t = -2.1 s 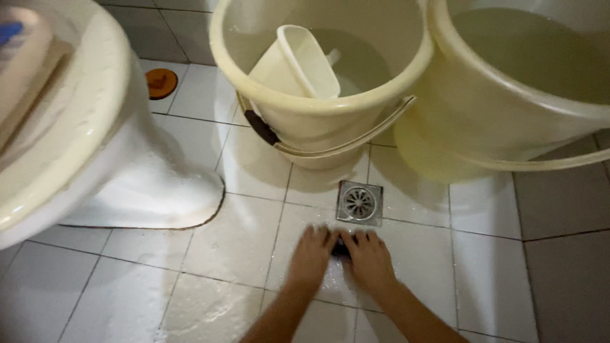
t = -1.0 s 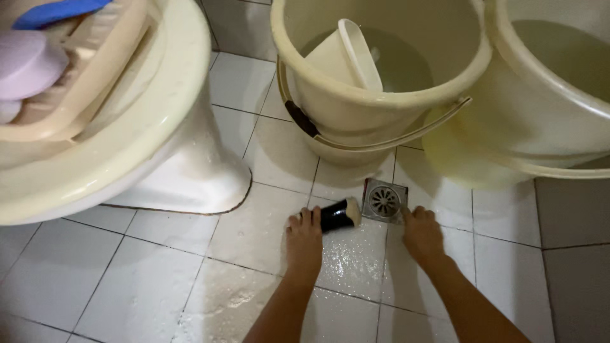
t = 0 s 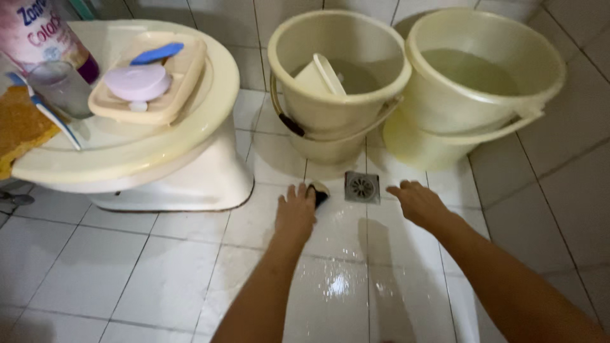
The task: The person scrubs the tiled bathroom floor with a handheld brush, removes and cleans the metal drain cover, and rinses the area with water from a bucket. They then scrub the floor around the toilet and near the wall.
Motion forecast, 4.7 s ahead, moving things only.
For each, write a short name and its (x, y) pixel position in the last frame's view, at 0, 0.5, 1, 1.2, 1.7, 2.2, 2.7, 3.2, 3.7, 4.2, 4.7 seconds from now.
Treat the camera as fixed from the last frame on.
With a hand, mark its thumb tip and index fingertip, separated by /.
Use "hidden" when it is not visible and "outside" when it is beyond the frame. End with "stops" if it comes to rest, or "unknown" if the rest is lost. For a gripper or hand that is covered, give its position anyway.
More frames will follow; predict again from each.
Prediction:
left hand: (312, 220)/(308, 190) (322, 227)/(315, 199) (324, 222)/(317, 197) (326, 218)/(319, 194) (327, 213)/(321, 192) (327, 214)/(322, 193) (326, 213)/(321, 195) (328, 214)/(324, 196) stops
right hand: (409, 197)/(389, 188) (381, 190)/(368, 176) (378, 187)/(368, 179) (367, 187)/(357, 172) (371, 186)/(359, 171) (376, 180)/(365, 171) (382, 191)/(371, 179) (372, 192)/(362, 181) (363, 198)/(355, 186) (362, 200)/(353, 191) (360, 197)/(354, 183)

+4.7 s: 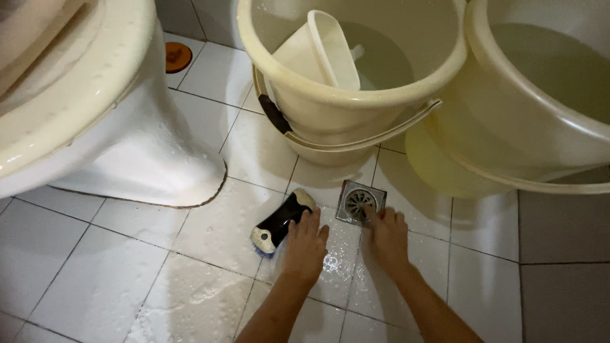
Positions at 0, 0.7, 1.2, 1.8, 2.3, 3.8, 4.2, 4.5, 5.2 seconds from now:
black and cream scrub brush: (282, 220) (282, 220) (282, 220) (282, 220) (282, 220) (277, 222) (267, 223) (243, 207) (248, 219)
round metal drain cover: (360, 203) (360, 203) (360, 203) (361, 204) (367, 223) (309, 254) (309, 252) (314, 248) (299, 252)
left hand: (321, 249)/(322, 227) (322, 246)/(324, 224) (323, 249)/(323, 223) (320, 247)/(322, 224) (323, 252)/(323, 223) (259, 231)/(258, 215) (301, 249)/(302, 228) (277, 239)/(278, 224) (292, 252)/(287, 250)
right hand: (367, 231)/(363, 210) (362, 218)/(362, 216) (404, 224)/(405, 222) (372, 212)/(376, 209) (386, 225)/(390, 222) (326, 241)/(329, 237) (323, 231)/(328, 228) (330, 229)/(333, 227) (362, 218)/(362, 217)

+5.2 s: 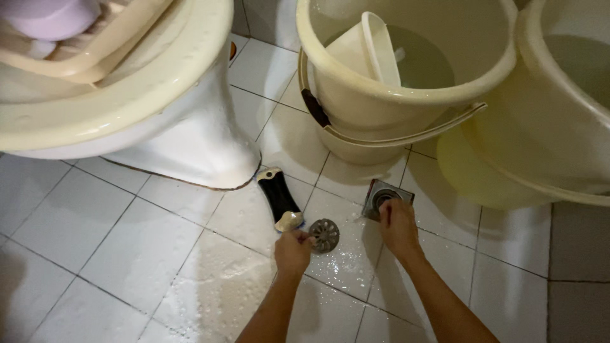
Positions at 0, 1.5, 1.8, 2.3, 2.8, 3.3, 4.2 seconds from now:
round metal drain cover: (323, 235) (328, 241) (336, 242) (316, 248) (325, 225) (330, 226) (330, 227)
left hand: (313, 238)/(308, 236) (314, 235)/(311, 236) (322, 235)/(318, 235) (303, 240)/(301, 241) (310, 224)/(308, 225) (316, 224)/(314, 226) (316, 225)/(315, 227)
right hand: (383, 211)/(383, 210) (378, 261)/(378, 239) (351, 242)/(354, 236) (399, 232)/(402, 232) (383, 252)/(377, 243) (383, 227)/(389, 216) (361, 259)/(357, 248)

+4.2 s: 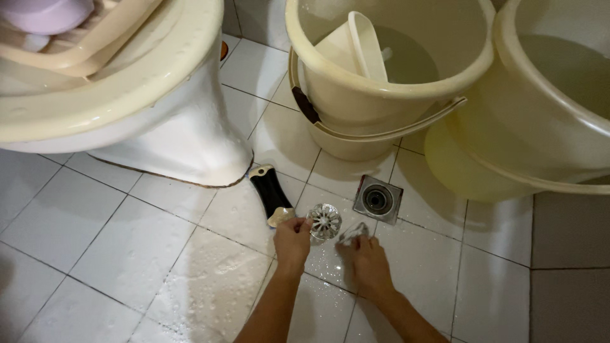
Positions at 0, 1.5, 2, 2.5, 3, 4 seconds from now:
clump of hair and debris: (353, 234) (354, 237) (351, 237) (348, 237) (341, 244) (341, 244)
right hand: (354, 253)/(350, 243) (359, 223)/(361, 225) (358, 240)/(360, 225) (360, 233)/(360, 230) (343, 231)/(345, 230) (351, 237)/(351, 233)

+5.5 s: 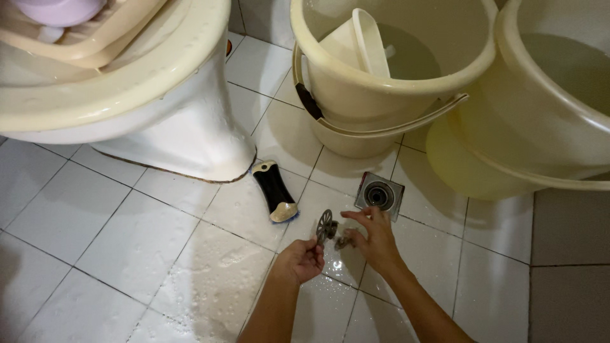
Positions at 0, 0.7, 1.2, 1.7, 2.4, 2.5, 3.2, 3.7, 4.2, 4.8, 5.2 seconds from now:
round metal drain cover: (325, 227) (319, 222) (317, 220) (325, 232) (316, 235) (320, 238) (322, 227) (331, 219) (332, 226) (330, 237) (336, 241)
left hand: (315, 237)/(320, 241) (310, 232)/(314, 235) (307, 232)/(313, 235) (312, 238)/(315, 242) (300, 237)/(305, 241) (303, 236)/(307, 239) (305, 229)/(307, 230) (317, 230)/(319, 228) (314, 232)/(316, 228) (315, 245)/(321, 236) (327, 250)/(330, 243)
right hand: (346, 234)/(345, 218) (345, 250)/(349, 232) (348, 240)/(352, 236) (337, 241)/(336, 222) (359, 238)/(362, 233) (350, 241)/(349, 235) (348, 249)/(351, 231) (346, 241)/(349, 237) (348, 239)/(352, 235) (351, 239)/(350, 233) (340, 234)/(345, 235)

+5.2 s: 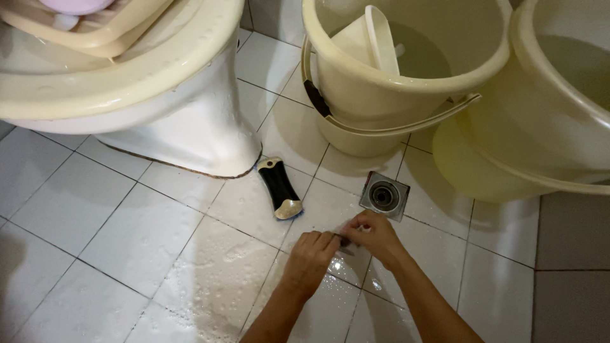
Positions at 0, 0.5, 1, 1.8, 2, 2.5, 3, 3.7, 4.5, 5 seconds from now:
round metal drain cover: (339, 238) (324, 222) (323, 223) (331, 226) (329, 220) stops
white plastic water dipper: (368, 43) (368, 43) (368, 43) (368, 43) (368, 43) (368, 43) (387, 49) outside (563, 222) (497, 204)
clump of hair and debris: (342, 240) (342, 240) (339, 244) (344, 250) (368, 244) (368, 244) (368, 244) (368, 244) (368, 244) hidden
left hand: (330, 247)/(333, 240) (309, 230)/(308, 229) (315, 235)/(313, 232) (326, 210)/(315, 205) (327, 187)/(320, 184) (324, 178)/(319, 177) (322, 184)/(316, 184) (392, 136)/(403, 143) (406, 181)/(407, 184) (406, 169)/(409, 176)
right hand: (343, 232)/(348, 233) (355, 249)/(358, 241) (356, 251)/(348, 241) (352, 253)/(343, 234) (370, 163)/(373, 160) (374, 6)/(357, 38) outside/(393, 50) outside outside/(609, 268) (526, 207)/(526, 234)

